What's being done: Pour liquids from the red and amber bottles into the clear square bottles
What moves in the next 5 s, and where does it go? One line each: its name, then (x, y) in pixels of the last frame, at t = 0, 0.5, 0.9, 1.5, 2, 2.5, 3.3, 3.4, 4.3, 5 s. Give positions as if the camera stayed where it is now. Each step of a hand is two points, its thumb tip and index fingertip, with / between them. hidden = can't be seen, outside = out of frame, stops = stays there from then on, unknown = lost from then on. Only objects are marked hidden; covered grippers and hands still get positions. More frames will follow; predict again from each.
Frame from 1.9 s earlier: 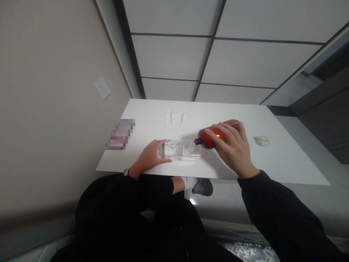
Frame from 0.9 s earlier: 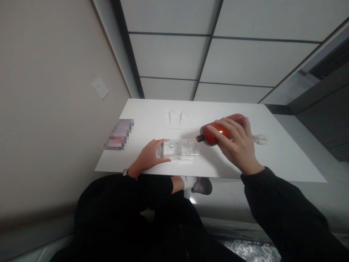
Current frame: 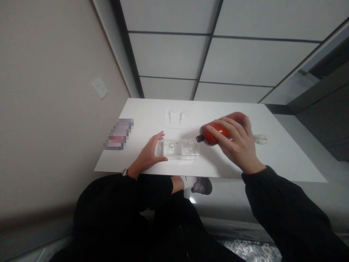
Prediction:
red-amber bottle: (222, 129) (222, 129) (222, 128) (221, 126) (220, 125) (218, 125) (213, 126) (212, 126) (206, 125) (210, 144)
left hand: (170, 160)/(164, 131) (168, 160)/(167, 134) (169, 161)/(167, 135) (169, 161)/(167, 135) (169, 161)/(168, 135) (167, 160)/(167, 135) (159, 151)/(166, 134) (154, 146)/(164, 133) (153, 140)/(162, 136) (184, 159)/(180, 131)
right hand: (221, 135)/(208, 126) (222, 135)/(208, 126) (223, 134)/(207, 126) (221, 134)/(204, 127) (220, 133)/(203, 128) (220, 133)/(201, 128) (216, 135)/(192, 134) (216, 135)/(190, 133) (210, 135)/(185, 139) (207, 152)/(216, 132)

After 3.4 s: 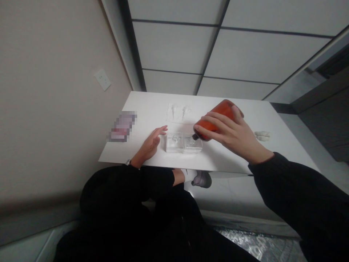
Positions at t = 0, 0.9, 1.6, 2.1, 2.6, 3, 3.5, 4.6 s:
red-amber bottle: (216, 120) (211, 120) (214, 139) (211, 137) stops
small black bottle cap: hidden hidden (222, 123) (222, 123) (242, 119) (224, 128) (223, 128) (221, 125)
left hand: (158, 138)/(168, 126) (156, 132)/(165, 129) (187, 152)/(184, 125) (184, 146)/(188, 124) (160, 126)/(160, 116) (156, 124)/(159, 118) (156, 125)/(161, 119) (175, 107)/(172, 105)
right hand: (219, 129)/(195, 126) (214, 129)/(189, 132) (209, 146)/(219, 127) (222, 127)/(225, 117) (239, 123)/(243, 115) (222, 131)/(224, 126) (217, 131)/(226, 126) (234, 125)/(224, 124)

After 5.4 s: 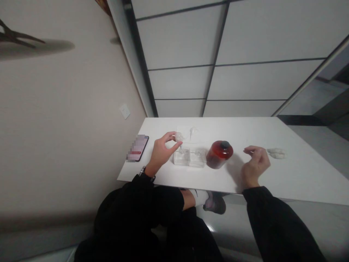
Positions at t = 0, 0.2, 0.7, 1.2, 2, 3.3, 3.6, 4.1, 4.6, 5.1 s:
clear pump head with tube: (178, 138) (180, 138) (181, 149) (179, 150) (179, 151) (184, 149) stops
clear pump head with tube: (193, 131) (193, 131) (193, 131) (193, 131) (193, 131) (193, 131) (191, 128) (209, 130) (203, 142) (199, 151)
left hand: (181, 141)/(177, 135) (182, 142)/(179, 135) (188, 163)/(182, 146) (188, 164)/(181, 147) (188, 164)/(181, 147) (186, 164)/(180, 146) (192, 165)/(186, 139) (194, 163)/(189, 134) stops
right hand: (261, 148)/(246, 151) (260, 137)/(246, 143) (185, 153)/(175, 151) (179, 154)/(181, 149) (178, 153)/(184, 149) (196, 118)/(193, 119) (194, 131)/(189, 131) (208, 134)/(204, 134) (208, 146)/(199, 147) (198, 155)/(192, 147)

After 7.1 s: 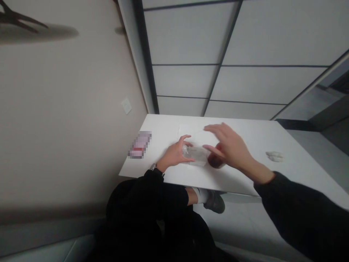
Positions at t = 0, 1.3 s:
left hand: (195, 162)/(191, 137) (134, 141)/(130, 135)
right hand: (204, 147)/(203, 134) (246, 140)/(241, 138)

